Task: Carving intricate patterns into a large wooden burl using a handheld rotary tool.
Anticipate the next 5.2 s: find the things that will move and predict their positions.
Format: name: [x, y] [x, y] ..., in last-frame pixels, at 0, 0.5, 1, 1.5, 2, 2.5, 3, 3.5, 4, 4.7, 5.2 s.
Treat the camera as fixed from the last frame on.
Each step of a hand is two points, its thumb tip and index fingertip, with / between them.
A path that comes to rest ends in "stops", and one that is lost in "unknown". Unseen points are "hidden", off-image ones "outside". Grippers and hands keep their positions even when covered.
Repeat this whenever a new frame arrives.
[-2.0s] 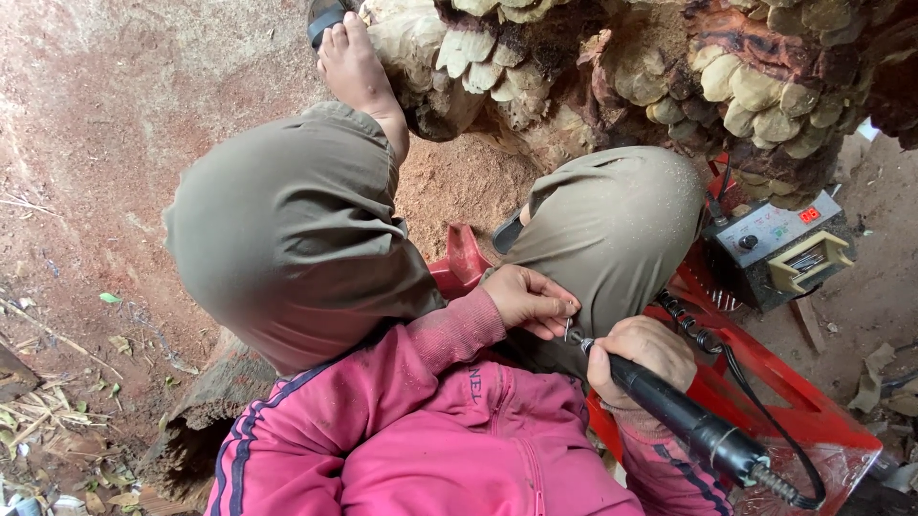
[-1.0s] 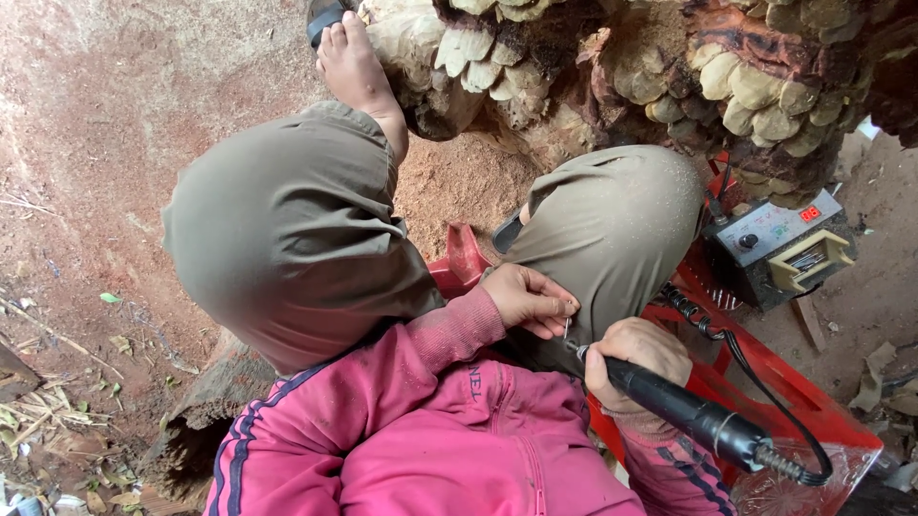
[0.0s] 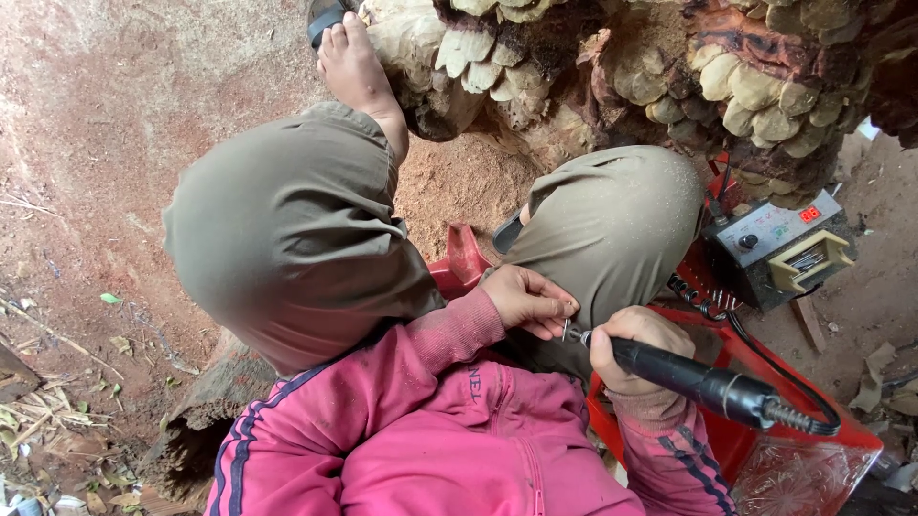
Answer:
black rotary carving tool: [683, 376] [682, 373] [682, 371] [697, 367] [680, 372] [669, 378] [677, 390] [668, 406] [672, 386] stops
right hand: [595, 327]/[601, 331] [595, 329]/[599, 337] [594, 327]/[598, 335] [607, 321]/[611, 327] [594, 326]/[601, 336] [589, 330]/[592, 337] [594, 336]/[600, 340] [585, 349]/[587, 351] [589, 336]/[594, 337] stops

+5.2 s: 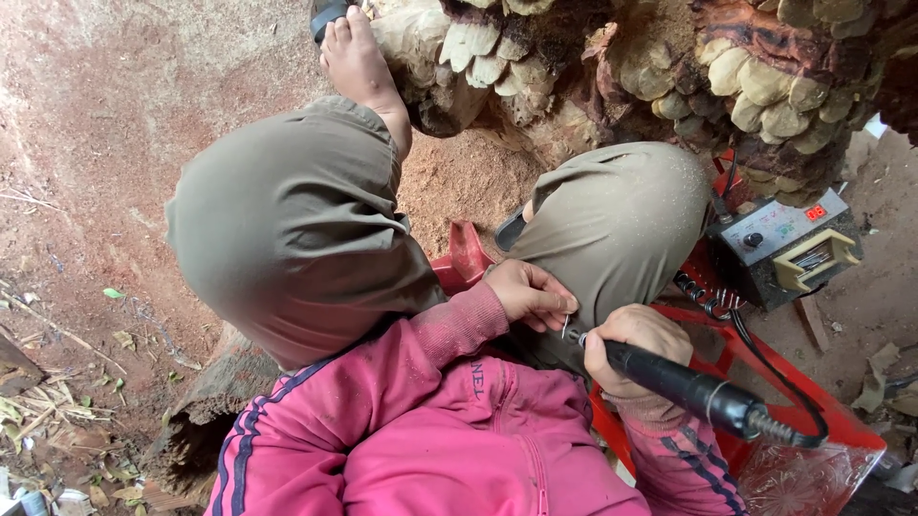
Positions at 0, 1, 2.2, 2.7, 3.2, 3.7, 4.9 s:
black rotary carving tool: [674, 381] [681, 366] [679, 363] [685, 376] [683, 365] [672, 359] [661, 392]

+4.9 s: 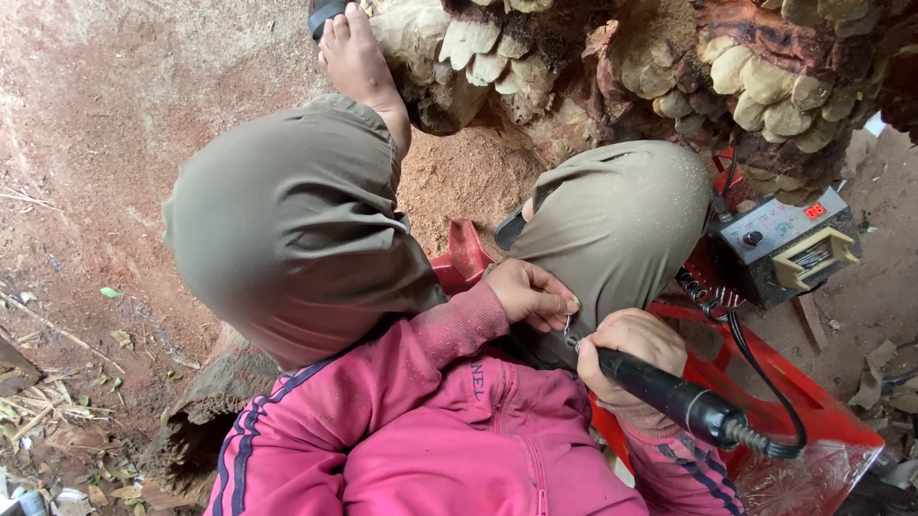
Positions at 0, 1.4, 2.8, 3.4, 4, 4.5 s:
black rotary carving tool: [663, 391] [670, 392] [671, 366] [679, 361] [688, 385] [670, 398]
right hand: [585, 335]/[590, 345] [589, 336]/[595, 343] [588, 322]/[596, 334] [594, 319]/[601, 327] [601, 334]/[608, 344] [588, 342]/[593, 348]

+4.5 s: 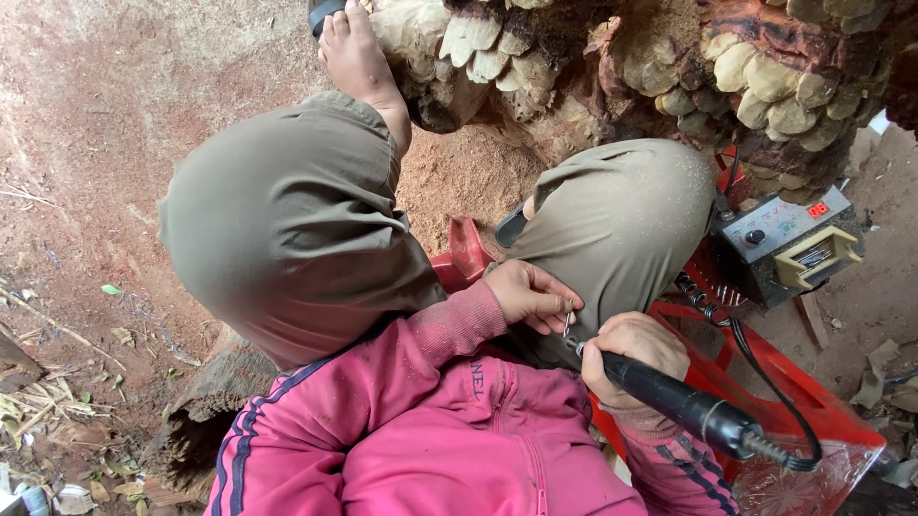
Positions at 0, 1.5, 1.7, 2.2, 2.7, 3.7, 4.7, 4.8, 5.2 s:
black rotary carving tool: [671, 398] [669, 392] [683, 392] [669, 385] [670, 383] [697, 371] [677, 376] [671, 373] [666, 370]
right hand: [588, 342]/[594, 348] [589, 336]/[594, 341] [598, 337]/[605, 342] [586, 336]/[592, 342] [586, 331]/[590, 340] [606, 325]/[612, 334] [595, 324]/[603, 332] stops

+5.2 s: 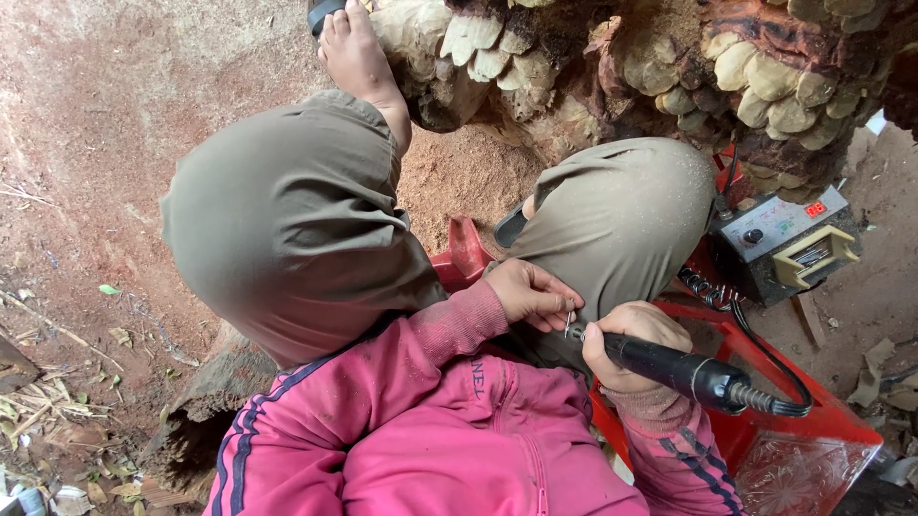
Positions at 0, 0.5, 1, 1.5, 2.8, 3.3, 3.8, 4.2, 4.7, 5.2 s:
black rotary carving tool: [668, 367] [668, 379] [676, 400] [679, 385] [672, 400] [684, 392] [686, 389] [676, 409] [677, 397] [693, 397]
right hand: [590, 320]/[598, 332] [589, 331]/[595, 340] [592, 340]/[595, 346] [595, 330]/[601, 336] [591, 344]/[596, 348] [599, 334]/[604, 340] [602, 330]/[606, 335] [594, 346]/[598, 353] [594, 338]/[599, 343] [606, 340]/[610, 344]

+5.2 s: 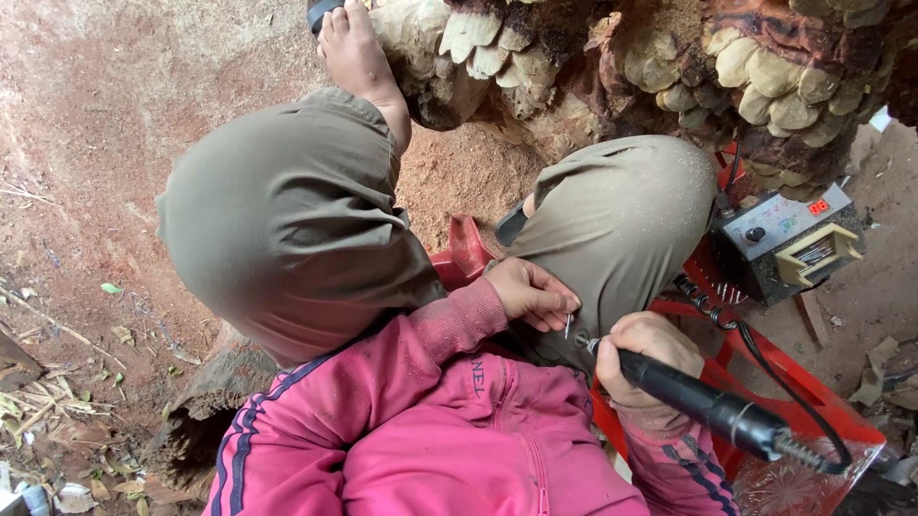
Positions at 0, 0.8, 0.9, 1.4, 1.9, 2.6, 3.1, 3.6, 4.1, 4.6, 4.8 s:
black rotary carving tool: [693, 397] [671, 396] [671, 392] [674, 385] [680, 383] [708, 383] [648, 387] [607, 331] [509, 250] [510, 237] [550, 263]
left hand: [573, 311]/[574, 303] [572, 311]/[574, 304] [572, 311]/[574, 304] [572, 312]/[573, 304] [573, 312]/[573, 304] [574, 312]/[576, 305] [565, 324]/[582, 334] [599, 372]/[581, 361] [548, 302]/[530, 295] [534, 294]/[512, 283] [566, 325]/[545, 300]
right hand: [606, 340]/[610, 344] [590, 338]/[594, 342] [589, 337]/[595, 340] [593, 330]/[597, 337] [594, 332]/[598, 342] [610, 326]/[613, 332] [629, 301]/[658, 300] [627, 275]/[654, 264] [683, 323]/[676, 311] [747, 242]/[756, 229] [765, 227]/[762, 212]

